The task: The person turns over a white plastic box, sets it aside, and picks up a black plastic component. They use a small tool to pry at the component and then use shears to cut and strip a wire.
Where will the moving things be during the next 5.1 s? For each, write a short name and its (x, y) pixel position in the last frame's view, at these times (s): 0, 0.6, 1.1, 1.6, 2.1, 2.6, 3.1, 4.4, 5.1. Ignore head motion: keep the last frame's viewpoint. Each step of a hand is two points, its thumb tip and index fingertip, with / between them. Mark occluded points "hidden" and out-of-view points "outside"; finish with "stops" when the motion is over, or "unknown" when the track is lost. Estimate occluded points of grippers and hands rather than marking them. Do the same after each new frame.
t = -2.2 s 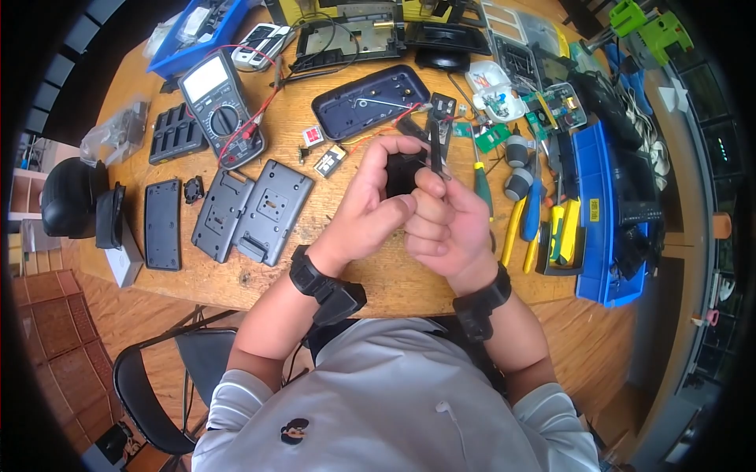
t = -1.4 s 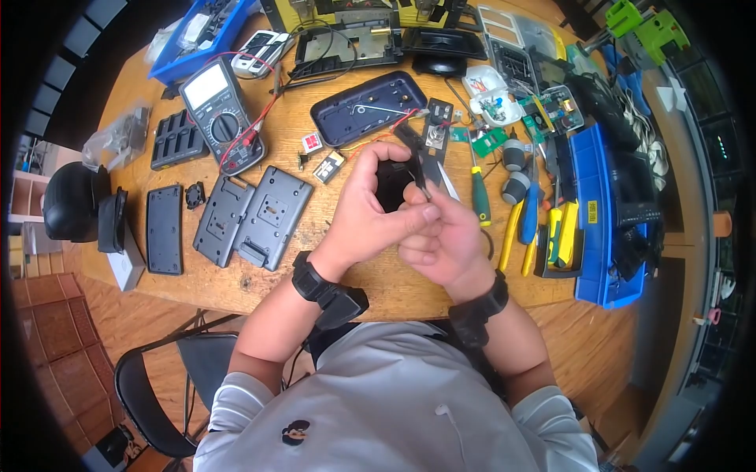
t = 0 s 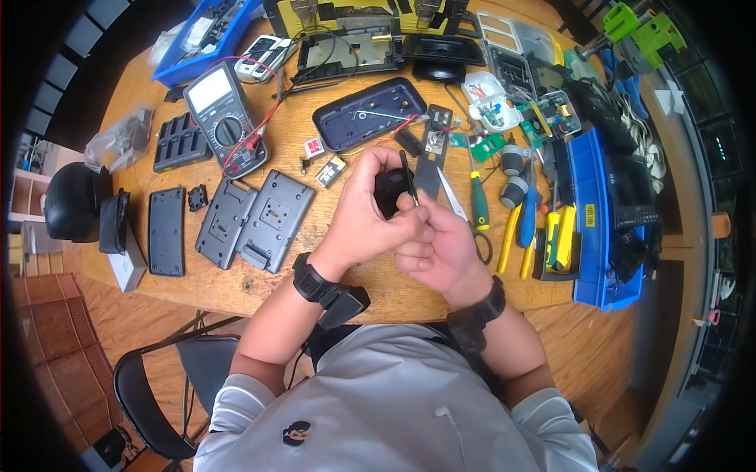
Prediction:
small black plastic battery-shaped component: (391, 191) (392, 187) (368, 191) (351, 169) (358, 173) (374, 177) (393, 179) (395, 192) (405, 203)
black tweezers: (409, 178) (432, 191) (392, 166) (389, 161) (396, 168) (412, 173) hidden hidden hidden
short thin wire: hidden hidden hidden (443, 205) (443, 214) (434, 144) (418, 150) (417, 169) hidden
left hand: (420, 214)/(400, 163) (428, 212)/(408, 154) (385, 158)/(386, 159) (377, 158)/(376, 156) (375, 167)/(357, 161) (375, 160)/(380, 139) (400, 169)/(398, 137) (411, 179)/(408, 150) (414, 178)/(418, 177)
right hand: (421, 189)/(412, 204) (443, 179)/(417, 181) (420, 187)/(408, 183) (450, 183)/(445, 169) (451, 220)/(452, 214) (447, 159)/(446, 152) (437, 155)/(437, 150) (421, 176)/(431, 171) (416, 175)/(433, 180)

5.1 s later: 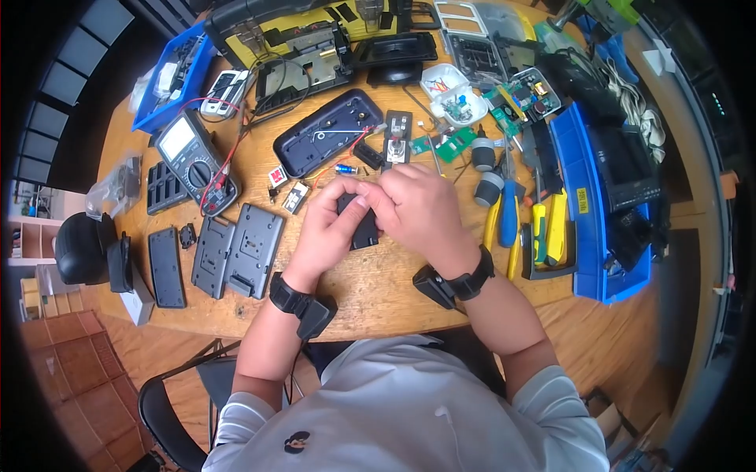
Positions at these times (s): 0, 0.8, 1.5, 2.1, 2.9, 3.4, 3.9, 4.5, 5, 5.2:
small black plastic battery-shaped component: (360, 223) (360, 225) (357, 224) (350, 225) (347, 230) (346, 233) (339, 233) (346, 231) stops
short thin wire: hidden hidden hidden (359, 191) (351, 193) (350, 200) (346, 203) (349, 198) stops
left hand: (366, 196)/(371, 194) (368, 198)/(371, 197) (358, 194)/(364, 192) (355, 192)/(355, 195) (358, 197)/(363, 181) (357, 206)/(368, 190) (356, 214)/(366, 196) (359, 203)/(363, 190) (360, 200)/(360, 189) (359, 200)/(357, 185)
right hand: (365, 194)/(385, 194) (365, 192)/(384, 195) (366, 194)/(377, 195) (361, 206)/(367, 202) (360, 207)/(364, 204) (361, 215)/(364, 210) (358, 222)/(363, 218) (363, 209)/(361, 203) stops

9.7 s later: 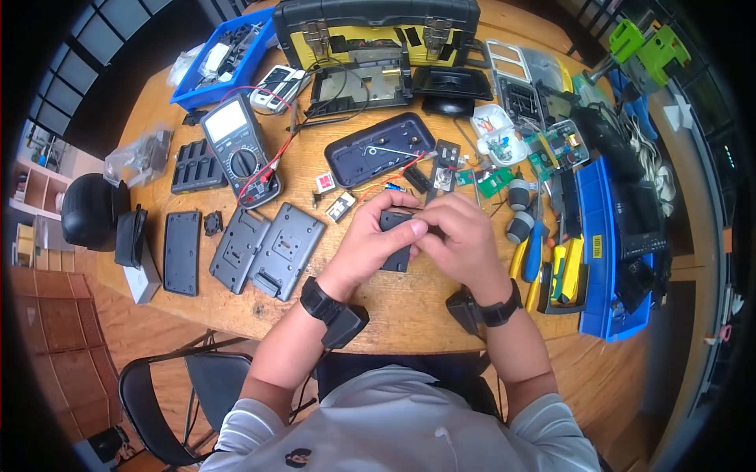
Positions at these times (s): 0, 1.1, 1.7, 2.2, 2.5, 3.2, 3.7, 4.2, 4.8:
small black plastic battery-shaped component: (396, 245) (396, 245) (397, 248) (371, 223) (364, 218) (375, 224) (392, 235) (397, 235) (399, 238)
black tweezers: hidden hidden hidden (406, 210) (404, 209) (441, 191) (393, 194) stops
left hand: (421, 225)/(420, 208) (421, 224)/(419, 206) (424, 226)/(424, 212) (368, 187)/(383, 183) (352, 179)/(374, 178) (377, 193)/(385, 179) (405, 211)/(407, 194) (400, 209)/(410, 197) (402, 207)/(410, 200)
right hand: (420, 229)/(425, 224) (424, 226)/(423, 220) (421, 231)/(425, 227) (434, 212)/(435, 202) (426, 221)/(428, 210) (444, 195)/(441, 192) (429, 209)/(416, 207) stops

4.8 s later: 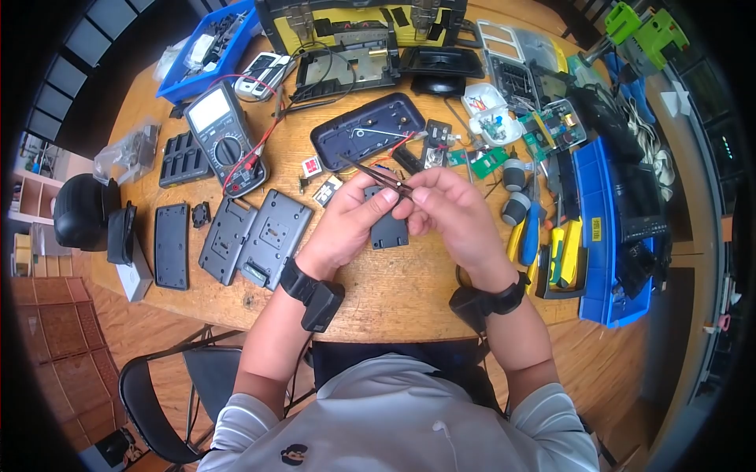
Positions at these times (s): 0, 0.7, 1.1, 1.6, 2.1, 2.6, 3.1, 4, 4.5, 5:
small black plastic battery-shaped component: (387, 221) (381, 212) (388, 219) (391, 219) (391, 220) (390, 207) (389, 208) (376, 220) (368, 227) (371, 224)
black tweezers: (379, 176) (388, 177) (395, 178) (396, 180) (398, 181) (405, 171) (404, 171) (404, 202) (401, 215) (402, 205)
left hand: (390, 188)/(399, 181) (384, 180)/(389, 181) (396, 190)/(397, 194) (395, 187)/(400, 188) (399, 192)/(398, 196) (390, 211)/(389, 168) (374, 174)/(397, 169) (368, 172)/(401, 192) (371, 180)/(398, 204) (371, 181)/(396, 198)
right hand: (419, 190)/(405, 185) (402, 199)/(398, 179) (400, 199)/(406, 184) (404, 199)/(408, 187) (402, 198)/(411, 187) (412, 189)/(422, 191) (413, 189)/(420, 193) (408, 208)/(409, 200) (402, 225)/(399, 208) (403, 215)/(411, 206)

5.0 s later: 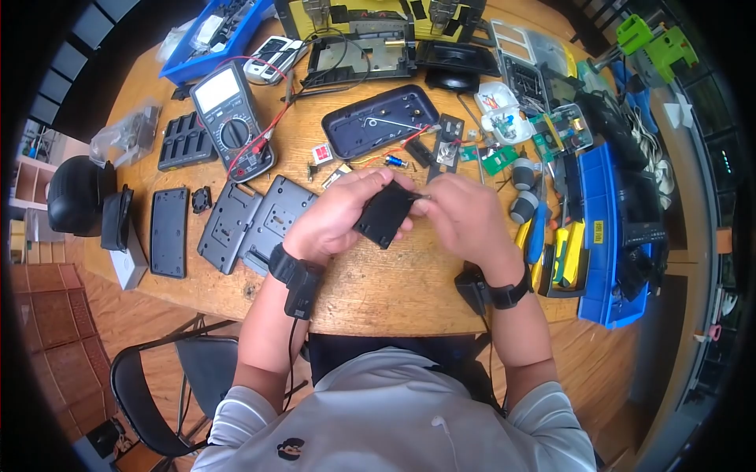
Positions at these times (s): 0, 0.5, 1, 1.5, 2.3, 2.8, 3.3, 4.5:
small black plastic battery-shaped component: (385, 215) (412, 198) (401, 198) (391, 204) (387, 191) (377, 203) (385, 208) (382, 209)
black tweezers: (419, 197) (424, 165) (423, 165) (410, 175) (405, 180) (426, 164) (414, 171) (403, 170)
short thin wire: hidden (411, 168) (406, 168) hidden hidden (381, 167) stops
left hand: (388, 171)/(411, 190) (405, 174)/(412, 157) (407, 183)/(411, 148) (397, 183)/(411, 160) (403, 187)/(403, 167) (384, 170)/(379, 154) (390, 175)/(386, 165) (389, 173)/(383, 166)
right hand: (419, 207)/(427, 199) (429, 181)/(432, 185) (432, 180)/(435, 181) (424, 190)/(434, 189) (415, 196)/(431, 198) (430, 185)/(435, 182) (417, 188)/(417, 180) (421, 193)/(404, 167)

